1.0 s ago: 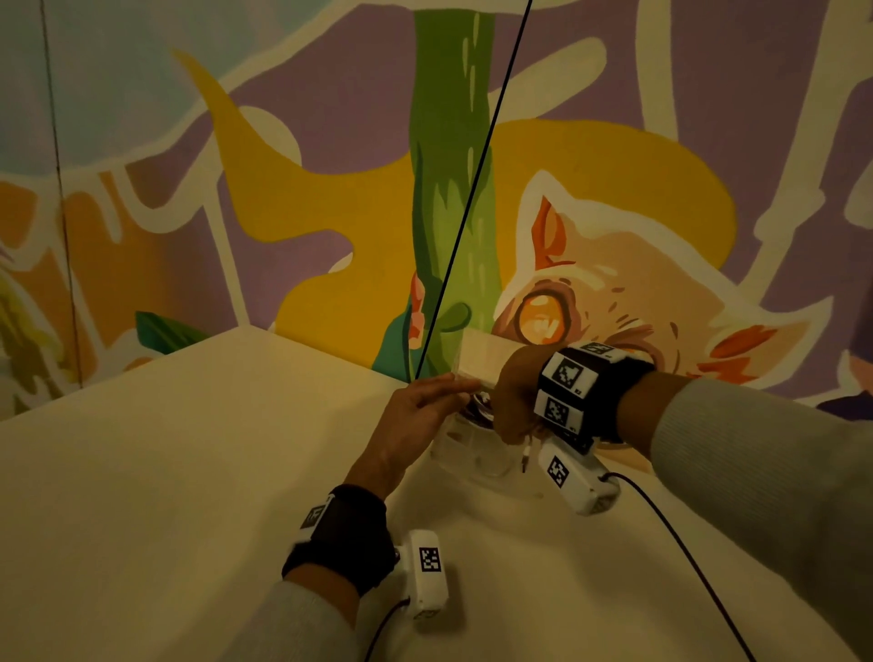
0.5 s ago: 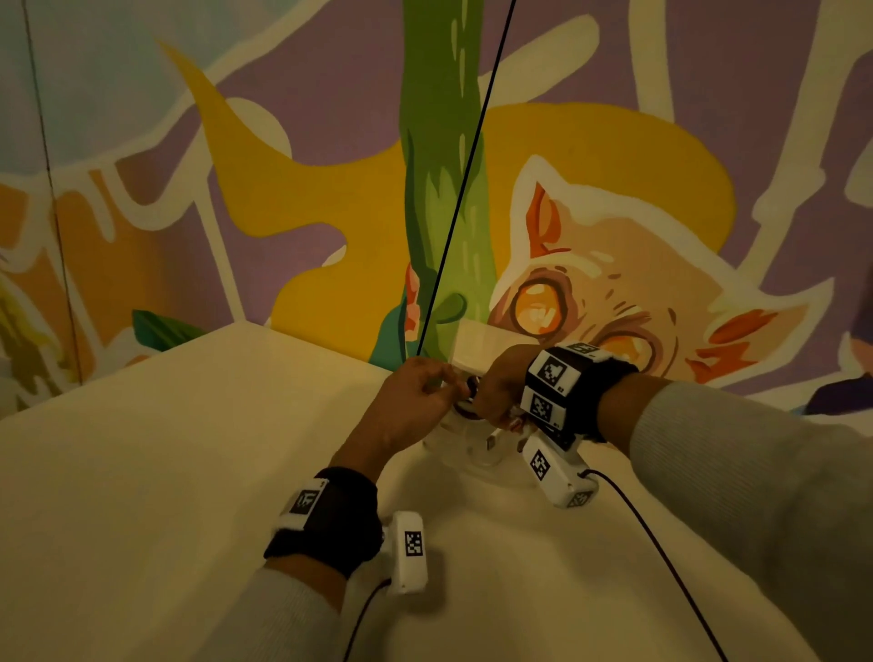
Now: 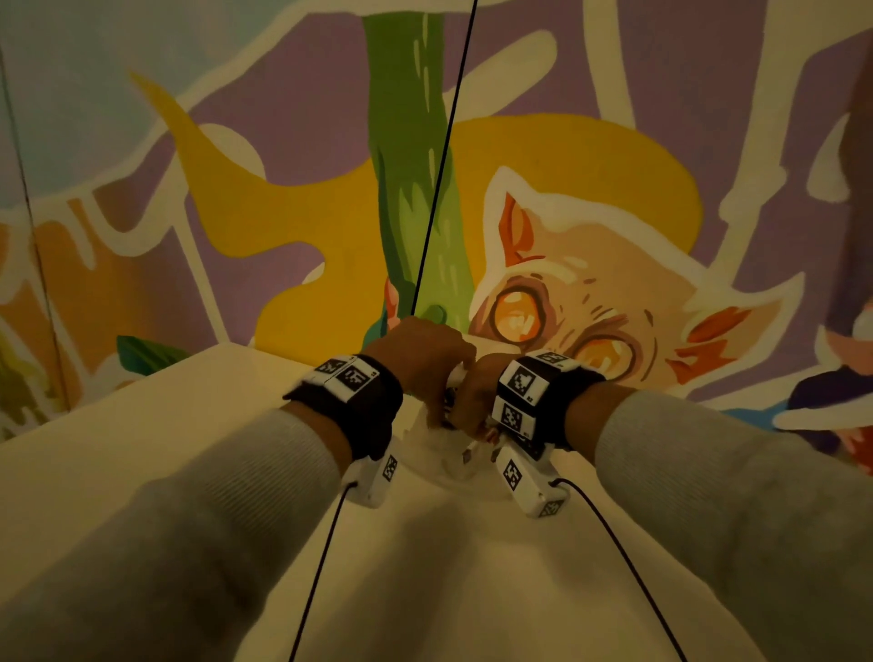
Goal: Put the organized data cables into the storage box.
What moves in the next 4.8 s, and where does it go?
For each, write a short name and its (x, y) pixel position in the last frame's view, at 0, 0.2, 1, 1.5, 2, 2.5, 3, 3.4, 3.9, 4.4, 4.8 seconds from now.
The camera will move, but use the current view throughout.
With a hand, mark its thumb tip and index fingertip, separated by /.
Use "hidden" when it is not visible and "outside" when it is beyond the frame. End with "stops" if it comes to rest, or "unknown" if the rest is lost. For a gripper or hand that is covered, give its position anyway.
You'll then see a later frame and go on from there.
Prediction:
bundle of black and white data cables: (454, 401) (459, 410) (475, 431) (479, 428) (467, 417) (470, 417) (479, 421) (478, 423) (485, 422) stops
left hand: (446, 422)/(462, 365) (448, 398)/(461, 361) (450, 392)/(463, 366) (443, 383)/(453, 364) (460, 389)/(453, 370) (466, 377)/(464, 378) (458, 413)/(462, 379) (459, 424)/(465, 380) (461, 422)/(464, 376) (463, 421)/(462, 377) (482, 408)/(443, 411)
right hand: (468, 422)/(469, 419) (459, 416)/(461, 417) (457, 412)/(464, 407) (437, 414)/(471, 402) (454, 426)/(485, 412) (452, 431)/(488, 403) (511, 456)/(487, 432) (506, 446)/(483, 426) (522, 479)/(520, 454) (511, 476)/(507, 406) (509, 470)/(495, 412)

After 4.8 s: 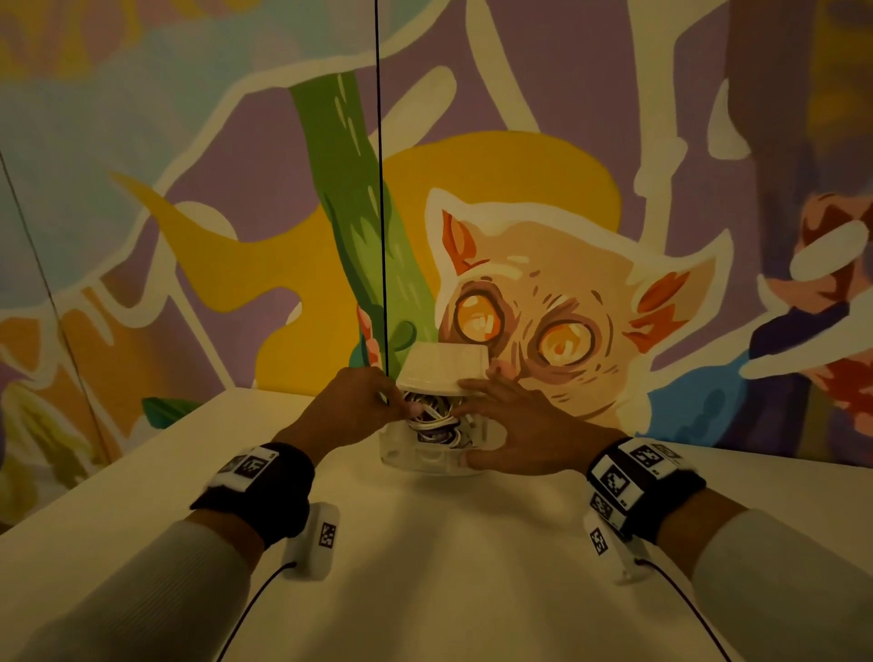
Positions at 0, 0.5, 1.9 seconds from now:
clear plastic drawer: (434, 449) (439, 434) (438, 403)
left hand: (430, 407)/(404, 416) (410, 444)/(412, 405) (410, 437)/(413, 384)
right hand: (462, 458)/(451, 409) (464, 440)/(453, 404) (469, 428)/(465, 386)

